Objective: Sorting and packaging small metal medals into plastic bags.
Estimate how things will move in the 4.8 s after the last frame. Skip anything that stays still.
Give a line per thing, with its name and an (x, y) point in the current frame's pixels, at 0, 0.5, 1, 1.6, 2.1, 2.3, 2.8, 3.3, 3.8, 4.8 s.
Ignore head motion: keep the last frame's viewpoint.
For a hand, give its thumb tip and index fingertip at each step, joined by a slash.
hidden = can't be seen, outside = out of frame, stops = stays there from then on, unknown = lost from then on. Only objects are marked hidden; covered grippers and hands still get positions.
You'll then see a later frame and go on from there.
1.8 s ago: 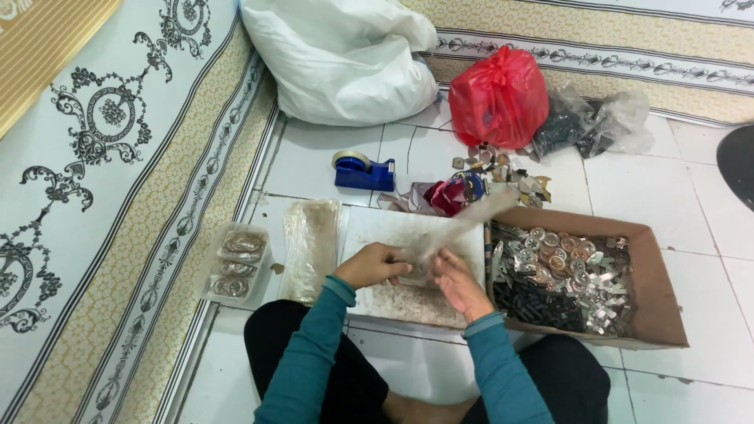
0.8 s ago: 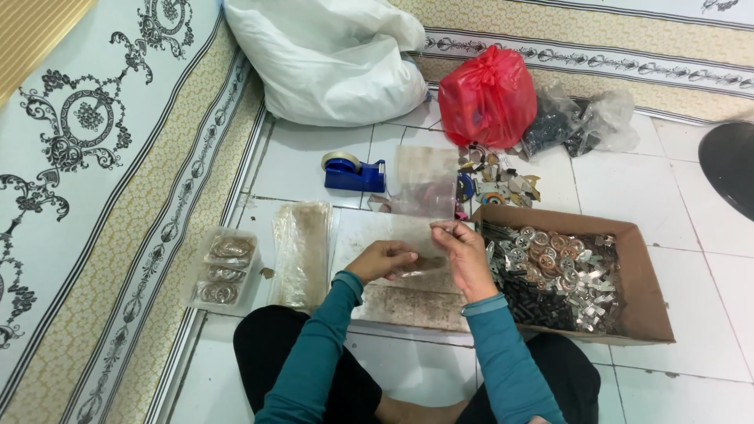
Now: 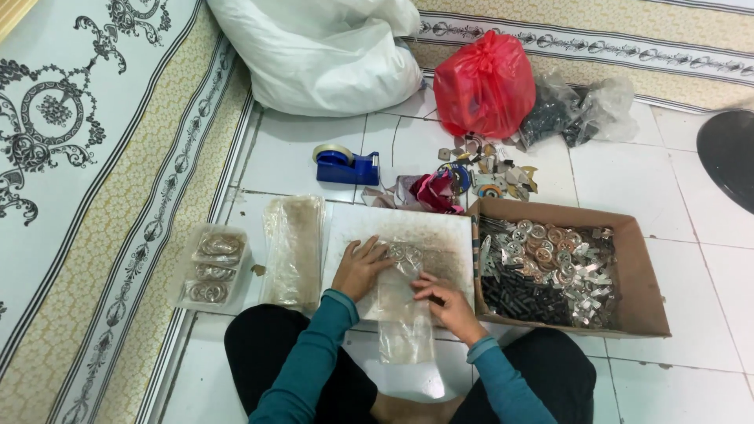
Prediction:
clear plastic bag of medals: (404, 299) (398, 299) (401, 286) (400, 276) (401, 274) (402, 271) (400, 274) (406, 262) (399, 258) (404, 255)
left hand: (382, 264)/(393, 263) (377, 314)/(397, 304) (378, 324)/(388, 310) (373, 295)/(377, 275) (390, 302)/(390, 278) (406, 318)/(403, 284) (385, 308)/(398, 284) (390, 265)/(382, 261) (382, 251)/(376, 236) (407, 275)/(405, 248)
right hand: (427, 303)/(412, 296) (425, 331)/(405, 305) (424, 321)/(415, 314) (423, 297)/(417, 287) (421, 299)/(415, 292) (411, 298)/(413, 288) (401, 323)/(408, 285) (419, 266)/(420, 269) (415, 252)/(420, 260) (407, 261)/(405, 246)

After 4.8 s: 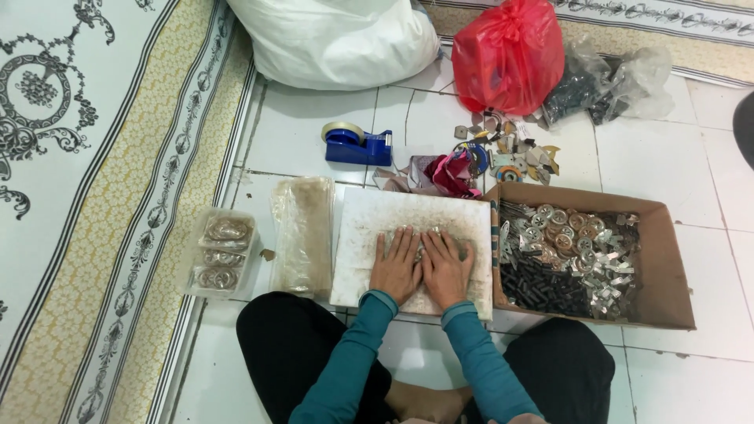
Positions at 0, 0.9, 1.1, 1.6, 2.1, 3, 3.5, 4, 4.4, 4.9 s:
strip of clear tape: hidden hidden hidden hidden hidden (397, 139) (395, 140) (392, 142) (404, 154) (425, 159)
right hand: (423, 249)/(421, 234) (402, 140)/(391, 135) (391, 137)/(383, 137) (389, 139)/(387, 140) (381, 131)/(386, 135) (403, 135)/(406, 141) (396, 136)/(402, 144) (392, 141)/(395, 142) (403, 146)/(403, 155) (430, 155)/(422, 155)

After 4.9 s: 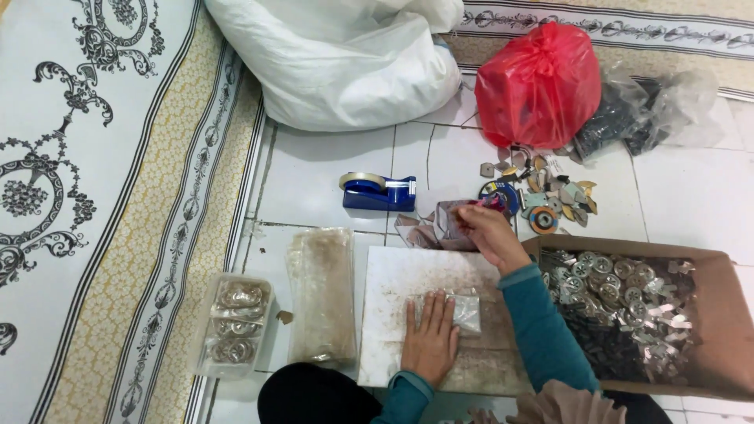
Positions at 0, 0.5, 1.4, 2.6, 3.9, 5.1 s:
strip of clear tape: (457, 216) (464, 302) hidden hidden hidden hidden
left hand: (460, 328)/(453, 298) (459, 328)/(455, 300) (450, 310)/(448, 303) (460, 320)/(455, 321) (450, 301)/(446, 309) (442, 296)/(437, 305)
right hand: (462, 211)/(453, 210) (470, 306)/(465, 296) (480, 334)/(476, 310) (488, 319)/(475, 317) (458, 298)/(460, 293) (447, 288)/(462, 281)

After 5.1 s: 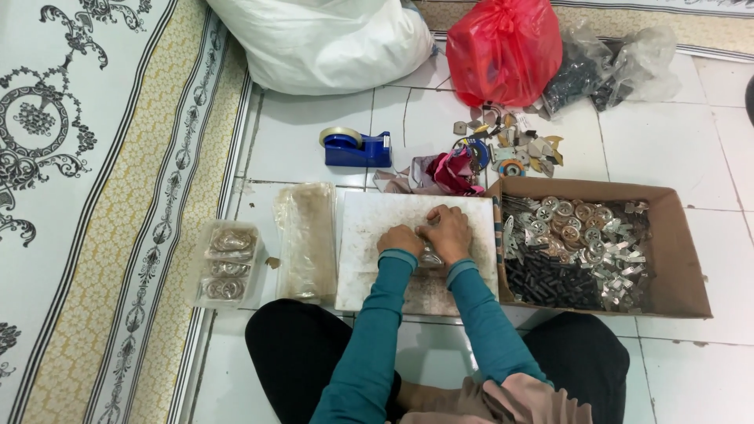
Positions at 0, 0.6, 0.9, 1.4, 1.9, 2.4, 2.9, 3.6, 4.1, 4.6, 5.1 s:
clear plastic bag of medals: (425, 247) (418, 248) (417, 247) (426, 246) (418, 247) (418, 260) (410, 266) (277, 279) (221, 287) (222, 280) (221, 279)
left hand: (414, 237)/(410, 246) (415, 248)/(395, 262) (401, 243)/(397, 249) (411, 266)/(425, 244) (407, 251)/(415, 239) (422, 257)/(414, 247) (404, 248)/(401, 253) (268, 257)/(273, 260) (212, 275)/(203, 265) (218, 277)/(210, 272) (232, 265)/(225, 255)
right hand: (417, 228)/(431, 221) (416, 224)/(433, 219) (434, 235)/(444, 233) (431, 260)/(436, 239) (422, 259)/(418, 241) (429, 236)/(431, 238) (421, 264)/(422, 249) (297, 279)/(303, 248) (248, 279)/(241, 277) (244, 289)/(239, 287) (267, 280)/(260, 272)

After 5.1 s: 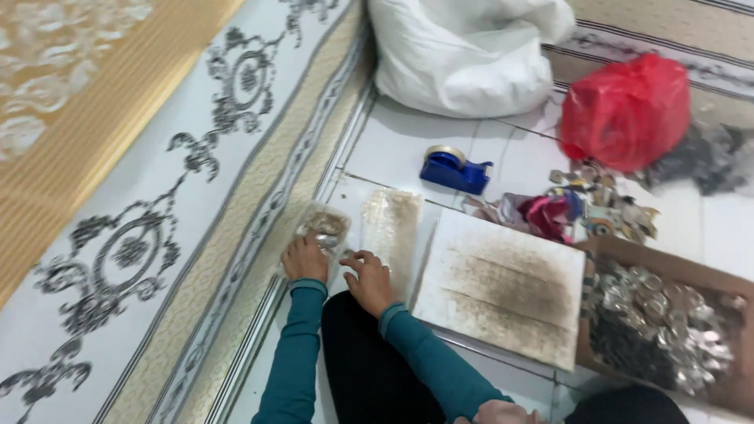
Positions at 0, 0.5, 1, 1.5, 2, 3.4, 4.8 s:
clear plastic bag of medals: (311, 259) (292, 270) stops
round gold medal: hidden hidden hidden hidden (649, 294) (494, 248) (494, 252)
left hand: (314, 249)/(311, 238) (535, 289)/(545, 284) (630, 314)/(635, 309) (631, 310)/(634, 299) (639, 293)/(639, 289) (484, 244)/(485, 242) (629, 270)/(628, 263)
right hand: (347, 272)/(342, 263) (586, 326)/(585, 314) (669, 317)/(669, 312) (642, 316)/(654, 309) (652, 297)/(659, 294) (497, 249)/(502, 248) (642, 283)/(643, 284)

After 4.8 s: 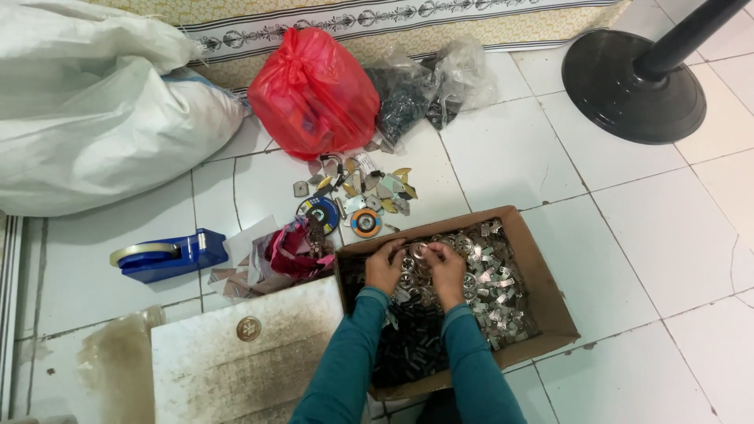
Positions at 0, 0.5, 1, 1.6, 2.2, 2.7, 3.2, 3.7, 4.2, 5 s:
round silver medal: (418, 251) (423, 250) (351, 274) (253, 343) (247, 349) stops
round shiny metal medal: hidden hidden hidden hidden hidden hidden hidden hidden (417, 270) (245, 366)
left hand: (403, 248)/(402, 238) (409, 254)/(407, 239) (347, 281)/(347, 270) (247, 346)/(242, 335) (345, 291)/(348, 279) (404, 279)/(403, 275) (403, 286)/(404, 274) (405, 285)/(406, 277) (409, 274)/(413, 262) (239, 370)/(235, 363)
right hand: (422, 250)/(427, 248) (430, 249)/(431, 245) (358, 271)/(359, 265) (260, 336)/(268, 329) (377, 278)/(382, 277) (422, 287)/(420, 272) (417, 291)/(409, 276) (414, 294)/(410, 276) (419, 274)/(428, 266) (244, 368)/(244, 358)

